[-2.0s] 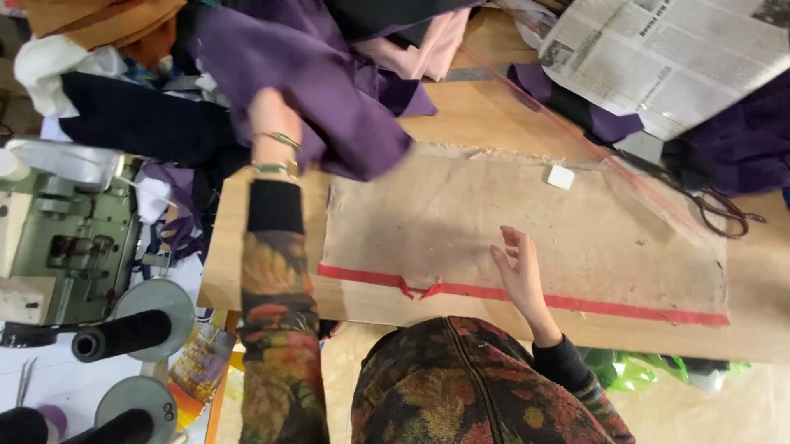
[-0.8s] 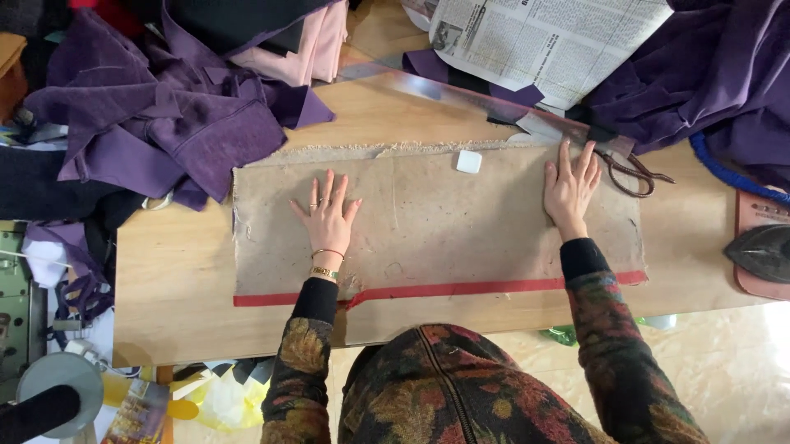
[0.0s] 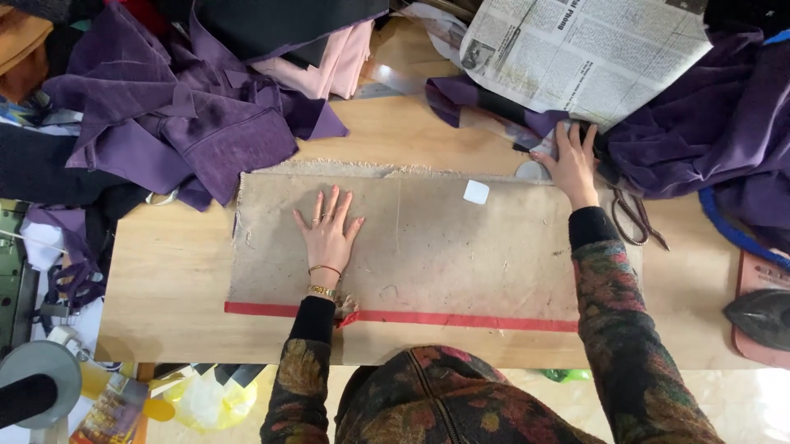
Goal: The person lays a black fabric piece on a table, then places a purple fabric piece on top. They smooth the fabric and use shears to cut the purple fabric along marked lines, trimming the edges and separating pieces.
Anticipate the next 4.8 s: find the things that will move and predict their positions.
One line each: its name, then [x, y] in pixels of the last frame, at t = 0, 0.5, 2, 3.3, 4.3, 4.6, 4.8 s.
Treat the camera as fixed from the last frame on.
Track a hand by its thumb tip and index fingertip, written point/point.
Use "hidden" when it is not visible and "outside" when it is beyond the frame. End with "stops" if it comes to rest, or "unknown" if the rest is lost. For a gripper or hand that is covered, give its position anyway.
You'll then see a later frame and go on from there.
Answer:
white square tailor's chalk: [475, 191] [475, 191] [475, 191] [467, 178] [224, 352] outside outside
long clear plastic ruler: [518, 133] [550, 109] [675, 206] stops
large tailor's shears: [627, 207] [691, 233] stops
purple fabric scrap with black patch: [494, 109] [531, 96] [542, 129] stops
left hand: [362, 219]/[351, 193] [362, 219]/[350, 193] [361, 217]/[348, 192] [323, 324]/[319, 310] [229, 355]/[225, 352] outside outside
right hand: [531, 153]/[559, 122] [563, 117]/[586, 104] [576, 199]/[593, 189] [459, 182]/[466, 168] [300, 326]/[293, 328] [309, 333]/[300, 332] [312, 343]/[304, 340]

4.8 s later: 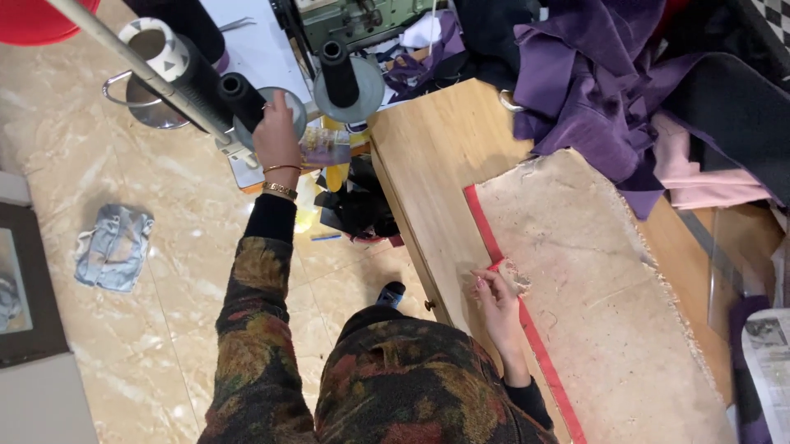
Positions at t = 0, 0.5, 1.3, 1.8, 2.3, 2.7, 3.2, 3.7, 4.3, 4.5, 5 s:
black fabric piece with purple backing: [728, 109] [728, 109] [728, 109] [728, 109] [728, 109] [728, 109] [759, 130] [753, 130] [756, 131] outside [672, 330]
white square tailor's chalk: [283, 109] [289, 125] stops
newspaper sheet: [769, 370] [769, 370] [769, 370] outside outside outside stops
left hand: [291, 111]/[282, 98] [435, 187]/[432, 180] [576, 320]/[595, 296] [579, 322]/[598, 299] [575, 322]/[592, 299] [578, 321]/[588, 297] [582, 318]/[592, 299] [571, 320]/[583, 301] [573, 317]/[588, 298] [570, 317]/[581, 299] [603, 333]/[600, 317]
right hand: [482, 281]/[476, 271] [497, 289]/[492, 279] outside outside outside [786, 323]/outside outside outside outside outside outside

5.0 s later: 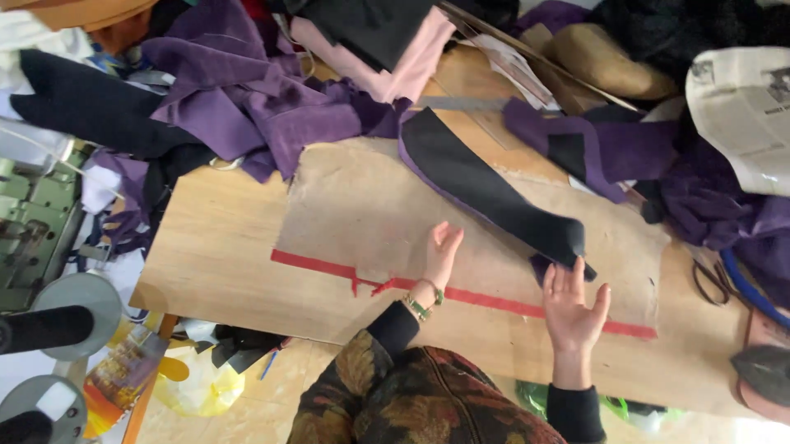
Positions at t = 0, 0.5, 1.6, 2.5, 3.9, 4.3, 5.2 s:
black fabric piece with purple backing: [484, 187] [507, 234] [469, 226] [466, 227] [449, 220] [448, 220] [455, 218]
left hand: [462, 230]/[451, 219] [438, 172]/[448, 175] [333, 209]/[315, 206] [302, 200]/[291, 206] [311, 200]/[298, 206] [308, 201]/[295, 204] [286, 191]/[266, 181]
right hand: [607, 282]/[582, 257] [595, 282]/[586, 280] [576, 251]/[617, 244] [611, 221]/[615, 205] [583, 212]/[597, 215] [589, 210]/[617, 200] [588, 251]/[605, 237]

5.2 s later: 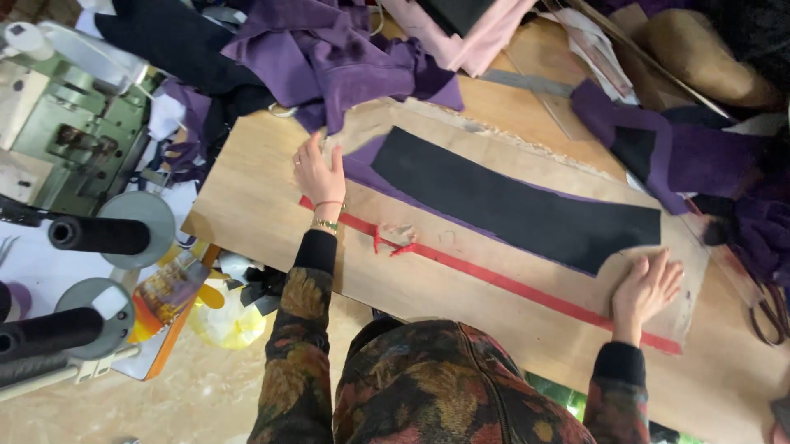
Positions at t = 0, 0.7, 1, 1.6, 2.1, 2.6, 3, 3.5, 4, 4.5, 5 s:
purple fabric panel with chalk lines: [290, 47] [275, 16] [288, 1] [473, 152] [471, 147] [481, 171] [514, 217] [497, 240] [510, 260] [556, 177] [538, 166]
left hand: [338, 144]/[321, 131] [291, 9]/[301, 19] outside/[333, 10] [498, 236]/[503, 225] [434, 169]/[414, 146] [421, 109]/[418, 88] [516, 261]/[523, 256] [473, 274]/[487, 258] [415, 219]/[421, 217] [426, 99]/[460, 89] [399, 153]/[409, 151]
right hand: [642, 259]/[664, 248] [631, 275]/[648, 269] [633, 278]/[651, 273] [584, 254]/[596, 239] [522, 215]/[548, 205] [576, 246]/[584, 232] [607, 260]/[627, 234] [516, 291]/[517, 282] [611, 320]/[608, 314] [710, 249]/[693, 223] [612, 256]/[608, 237]

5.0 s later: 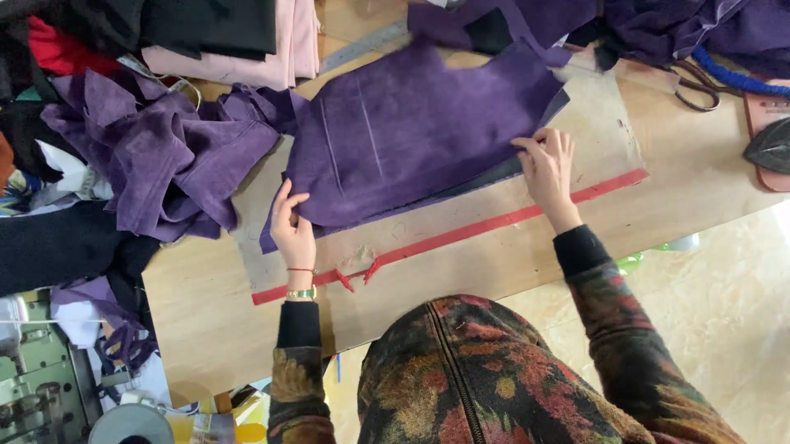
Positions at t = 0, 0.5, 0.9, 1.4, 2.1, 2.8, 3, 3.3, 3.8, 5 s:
purple fabric panel with chalk lines: [420, 130] [423, 140] [420, 143] [414, 147] stops
left hand: [300, 206]/[306, 199] [304, 207]/[277, 205] [312, 210]/[290, 202] [316, 217]/[289, 209] [312, 219]/[285, 208] [379, 221]/[365, 190] unknown
right hand: [536, 152]/[522, 141] [554, 148]/[554, 138] [532, 139]/[538, 147] [531, 149]/[539, 156] [539, 146]/[552, 137] [512, 151]/[523, 125] [535, 128]/[547, 105] [560, 109]/[577, 95] [538, 104]/[558, 109] [530, 137]/[549, 115]

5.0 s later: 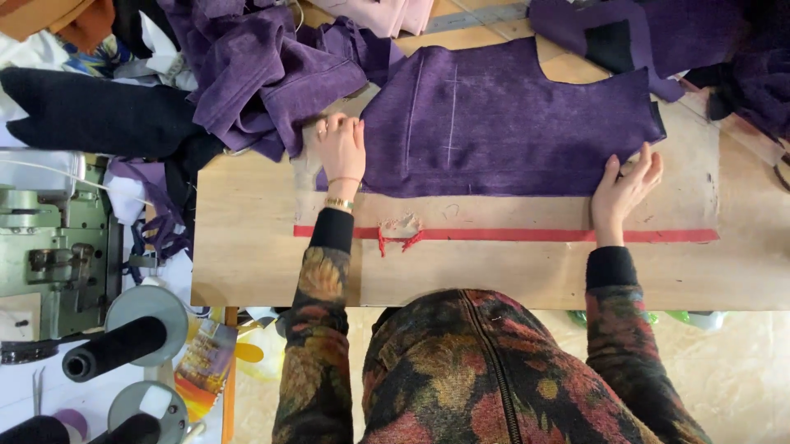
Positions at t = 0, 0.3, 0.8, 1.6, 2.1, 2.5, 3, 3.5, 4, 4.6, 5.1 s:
left hand: [356, 121]/[354, 123] [391, 106]/[367, 110] [384, 110]/[362, 100] [432, 167]/[421, 135] [374, 155]/[345, 143] [371, 158]/[351, 158] [366, 151]/[355, 158] [368, 147]/[355, 154] [455, 202]/[456, 165] [447, 188]/[458, 168] [443, 173]/[441, 169]
right hand: [618, 158]/[648, 142] [611, 158]/[637, 143] [602, 161]/[618, 149] [668, 168]/[694, 157] [629, 192]/[637, 185] [609, 176]/[621, 180] [616, 177]/[617, 187] [613, 180]/[615, 188] [539, 190]/[563, 164] [593, 171]/[608, 155] [622, 158]/[631, 169]

